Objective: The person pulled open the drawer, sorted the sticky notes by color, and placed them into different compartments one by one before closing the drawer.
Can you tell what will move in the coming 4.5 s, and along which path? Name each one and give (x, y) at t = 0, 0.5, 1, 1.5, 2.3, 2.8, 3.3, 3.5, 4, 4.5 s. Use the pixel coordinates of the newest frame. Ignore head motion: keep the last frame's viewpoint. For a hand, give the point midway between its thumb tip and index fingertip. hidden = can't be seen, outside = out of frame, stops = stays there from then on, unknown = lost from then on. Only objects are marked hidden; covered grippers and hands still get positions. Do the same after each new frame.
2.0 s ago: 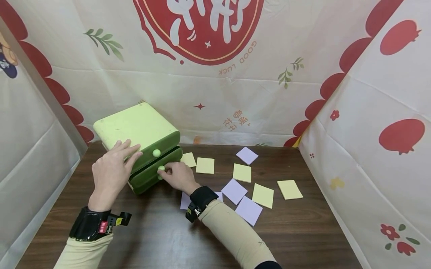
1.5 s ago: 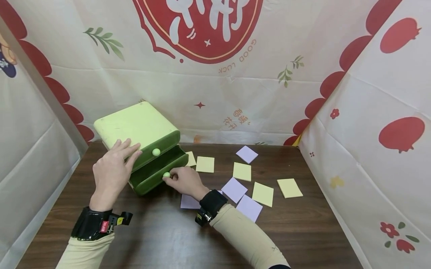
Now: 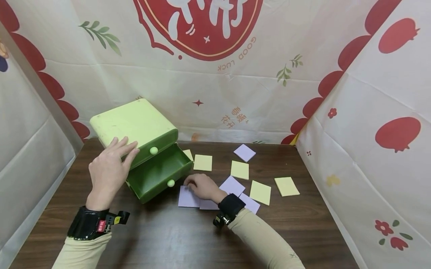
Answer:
yellow sticky note pad: (189, 155) (189, 155) (189, 155) (197, 160) (204, 169) (202, 172) (204, 175) (203, 175) (205, 176) (207, 174)
right hand: (194, 184) (198, 169) (196, 172) (207, 169) (216, 175) (209, 167) (209, 172) (210, 173) (210, 172) (213, 167)

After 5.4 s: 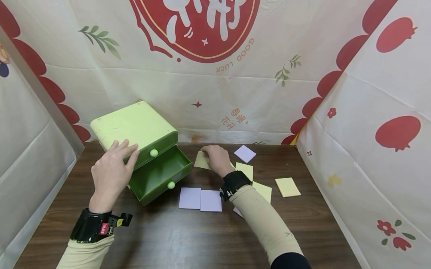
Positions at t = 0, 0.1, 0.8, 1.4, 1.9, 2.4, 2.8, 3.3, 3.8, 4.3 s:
yellow sticky note pad: (203, 160) (203, 158) (197, 148) (181, 152) (160, 168) (146, 184) stops
right hand: (211, 153) (210, 151) (206, 143) (192, 145) (168, 160) (154, 174) (153, 179) stops

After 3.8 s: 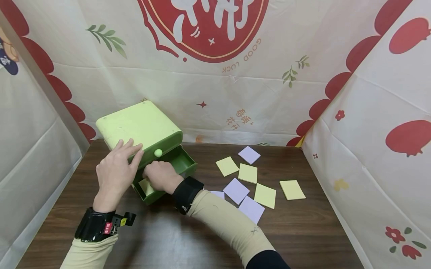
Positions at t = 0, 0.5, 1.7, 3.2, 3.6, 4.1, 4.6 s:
yellow sticky note pad: (228, 166) (228, 166) (228, 166) (222, 166) (222, 170) (220, 173) (219, 174)
right hand: (153, 179) (155, 179) (204, 149) (231, 165) (229, 168) stops

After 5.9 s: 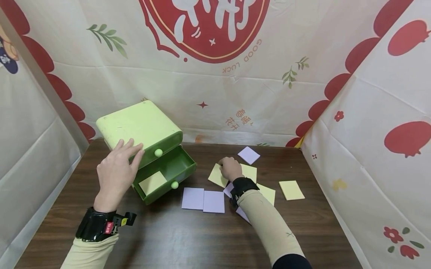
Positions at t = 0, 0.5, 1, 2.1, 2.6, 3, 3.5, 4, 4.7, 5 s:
yellow sticky note pad: (219, 175) (217, 170) (213, 164) (193, 148) (178, 159) (174, 167) (173, 168) (172, 168) (172, 170) (179, 168)
right hand: (226, 165) (224, 159) (221, 154) (201, 138) (187, 147) (183, 159) (183, 163) (182, 162) (181, 162) (179, 158)

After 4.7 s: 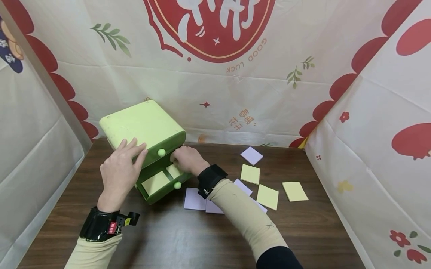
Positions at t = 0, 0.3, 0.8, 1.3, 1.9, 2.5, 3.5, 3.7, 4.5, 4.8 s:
right hand: (184, 162) (182, 158) (201, 148) (237, 161) (253, 171) (254, 173) (256, 168) (256, 167) (252, 159) (251, 159)

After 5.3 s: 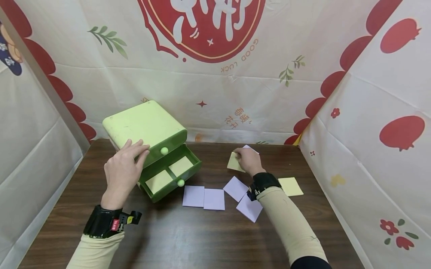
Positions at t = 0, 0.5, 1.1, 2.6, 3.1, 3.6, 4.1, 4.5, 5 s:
yellow sticky note pad: (235, 161) (228, 157) (219, 151) (181, 155) (165, 169) (157, 181) (154, 185) stops
right hand: (242, 154) (235, 150) (226, 144) (185, 149) (168, 162) (160, 174) (157, 179) stops

